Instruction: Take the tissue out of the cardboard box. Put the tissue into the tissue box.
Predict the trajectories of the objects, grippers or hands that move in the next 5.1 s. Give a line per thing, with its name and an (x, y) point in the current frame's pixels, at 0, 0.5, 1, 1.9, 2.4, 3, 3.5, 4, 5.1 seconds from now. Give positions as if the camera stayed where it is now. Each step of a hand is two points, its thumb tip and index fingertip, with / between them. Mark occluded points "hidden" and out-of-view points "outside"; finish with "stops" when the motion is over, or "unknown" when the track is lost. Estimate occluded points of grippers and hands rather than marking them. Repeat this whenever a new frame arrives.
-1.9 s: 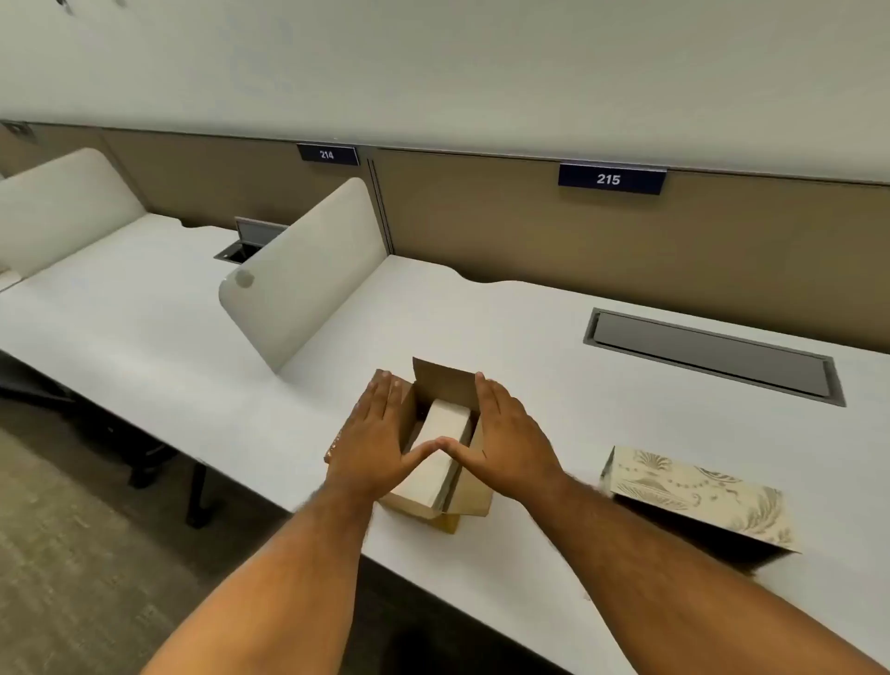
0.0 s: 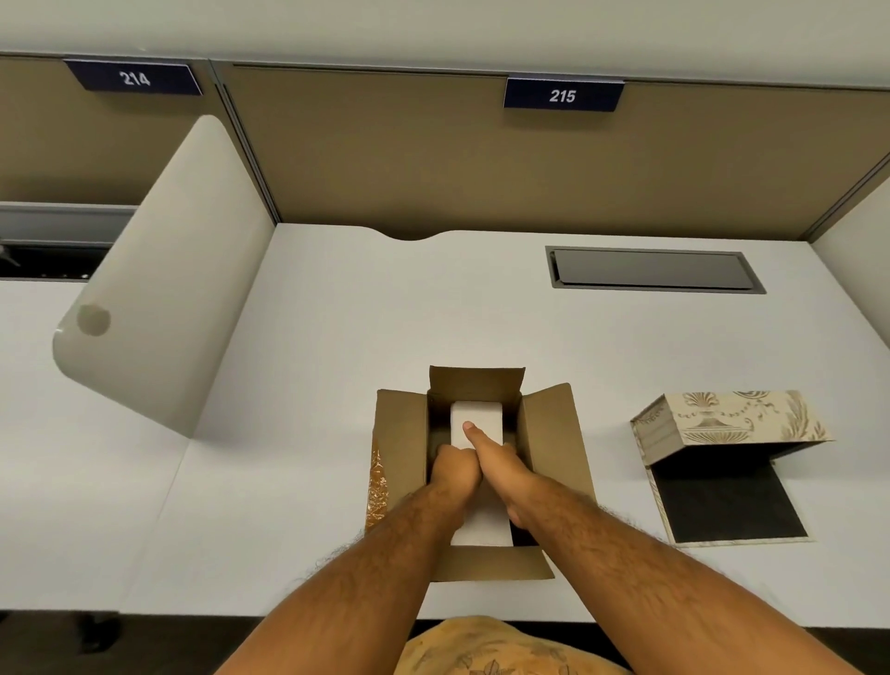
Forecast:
stack of white tissues: (480, 473) (483, 476) (484, 474) (491, 467) (555, 452) (732, 461) (889, 486) (863, 496) (740, 481)

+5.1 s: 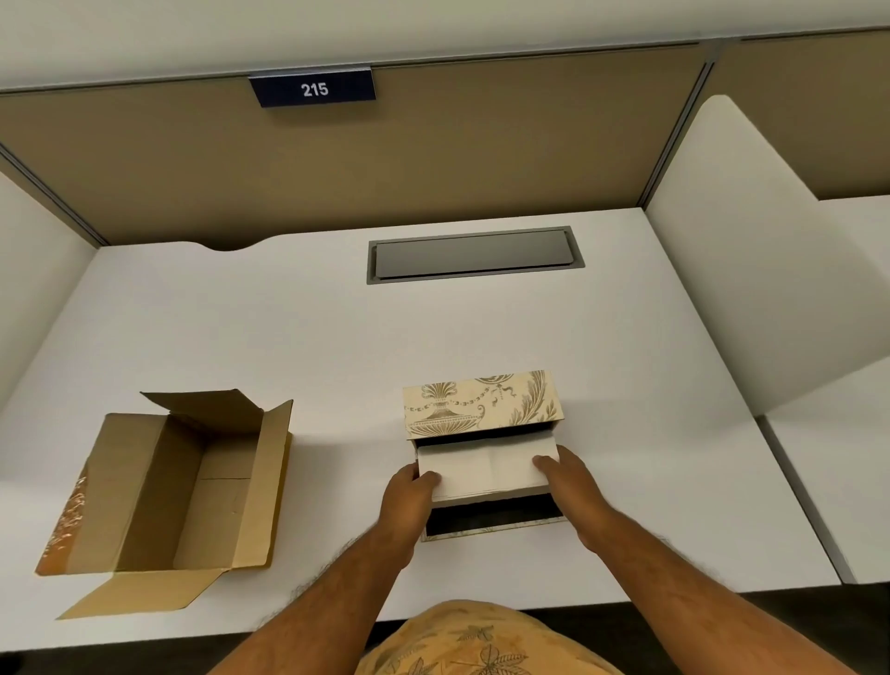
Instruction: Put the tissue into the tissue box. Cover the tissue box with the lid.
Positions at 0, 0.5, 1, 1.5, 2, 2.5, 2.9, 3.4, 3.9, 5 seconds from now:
floral tissue box with hinged lid: (484, 425) (484, 425) (484, 425) (484, 425) (484, 425) (487, 425) (486, 429) (485, 431) (487, 435) (492, 476)
left hand: (430, 476)/(438, 470) (435, 473)/(437, 468) (439, 472)/(436, 470) (416, 446)/(390, 437) (412, 395)/(391, 387) (411, 412)/(409, 400) (410, 417)/(402, 402) (408, 422)/(393, 399) (401, 443)/(395, 395) (415, 518)/(423, 492)
right hand: (539, 456)/(534, 449) (538, 458)/(540, 451) (538, 456)/(537, 451) (567, 435)/(576, 429) (567, 377)/(577, 372) (547, 400)/(554, 390) (550, 403)/(554, 395) (547, 406)/(555, 392) (556, 423)/(561, 401) (575, 510)/(584, 500)

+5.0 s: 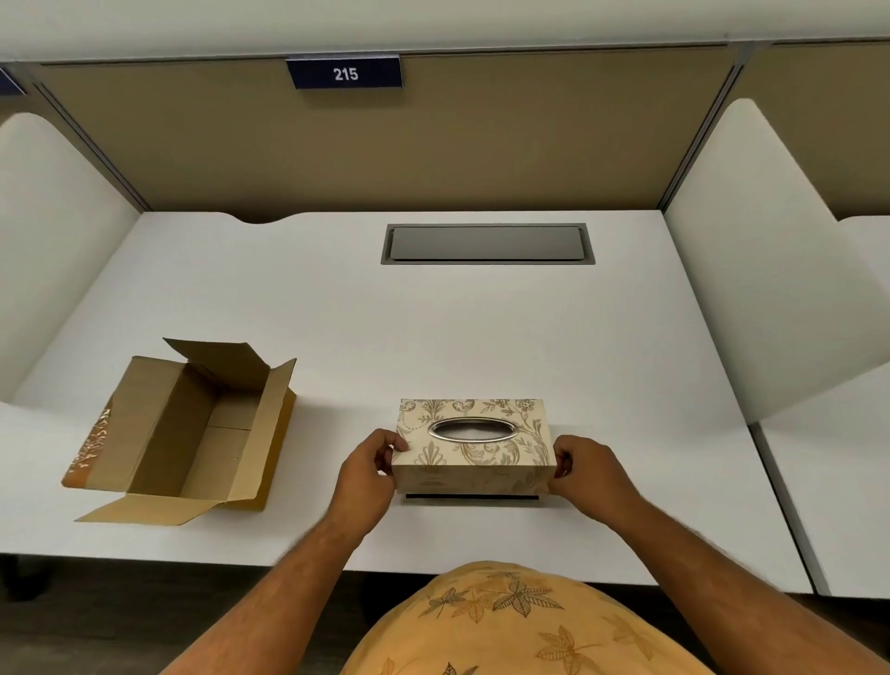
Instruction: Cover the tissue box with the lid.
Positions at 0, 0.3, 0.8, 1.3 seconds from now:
left hand: (396, 479)/(405, 454) (383, 504)/(402, 478) (407, 502)/(407, 480) (458, 500)/(420, 432)
right hand: (549, 488)/(558, 479) (547, 501)/(542, 488) (553, 507)/(547, 491) (552, 493)/(538, 428)

